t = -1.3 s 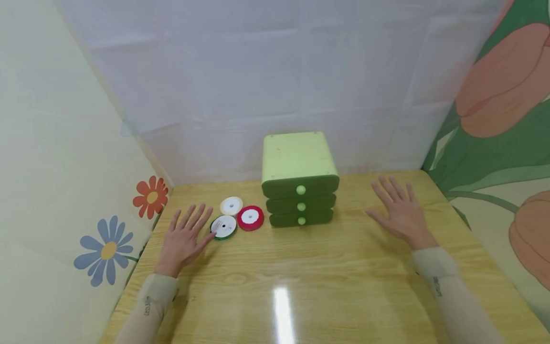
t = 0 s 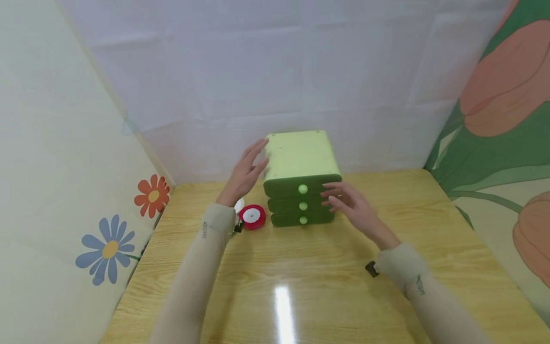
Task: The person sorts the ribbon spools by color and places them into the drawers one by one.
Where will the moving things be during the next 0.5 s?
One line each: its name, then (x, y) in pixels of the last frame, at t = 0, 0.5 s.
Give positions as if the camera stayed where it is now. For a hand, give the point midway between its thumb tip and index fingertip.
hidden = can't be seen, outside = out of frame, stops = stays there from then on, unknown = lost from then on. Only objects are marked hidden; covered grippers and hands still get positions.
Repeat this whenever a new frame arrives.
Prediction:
right hand: (317, 193) (296, 190)

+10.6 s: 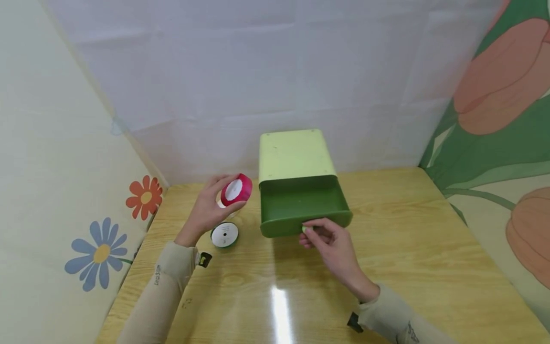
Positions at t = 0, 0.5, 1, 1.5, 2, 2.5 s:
red ribbon spool: (236, 191) (249, 189) (271, 195) (285, 207) stops
left hand: (233, 189) (247, 189) (269, 196) (277, 195) (273, 183) (258, 155)

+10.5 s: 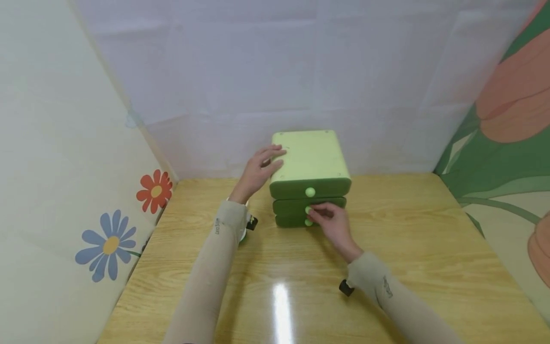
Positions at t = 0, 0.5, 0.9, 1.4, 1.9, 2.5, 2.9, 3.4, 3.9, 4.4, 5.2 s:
green drawer with round knob: (308, 206) (310, 209) (310, 210) (310, 211) (311, 214) (312, 217) (312, 221) (313, 225) (313, 228) (314, 232) (314, 234)
right hand: (300, 211) (300, 212) (301, 214) (302, 216) (302, 220) (303, 227) (305, 234) (304, 243) (305, 249) (306, 256) (307, 264)

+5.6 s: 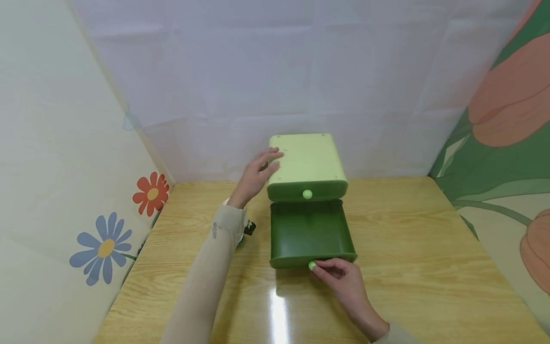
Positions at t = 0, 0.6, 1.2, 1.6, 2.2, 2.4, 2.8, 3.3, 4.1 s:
green ribbon spool: (240, 241) (240, 241) (235, 239) (235, 239) (237, 231) (242, 227) (260, 224) (278, 222) (301, 230)
left hand: (271, 157) (240, 191) (233, 236) (232, 240) (232, 231) (237, 230) (255, 228) (273, 225) (294, 228)

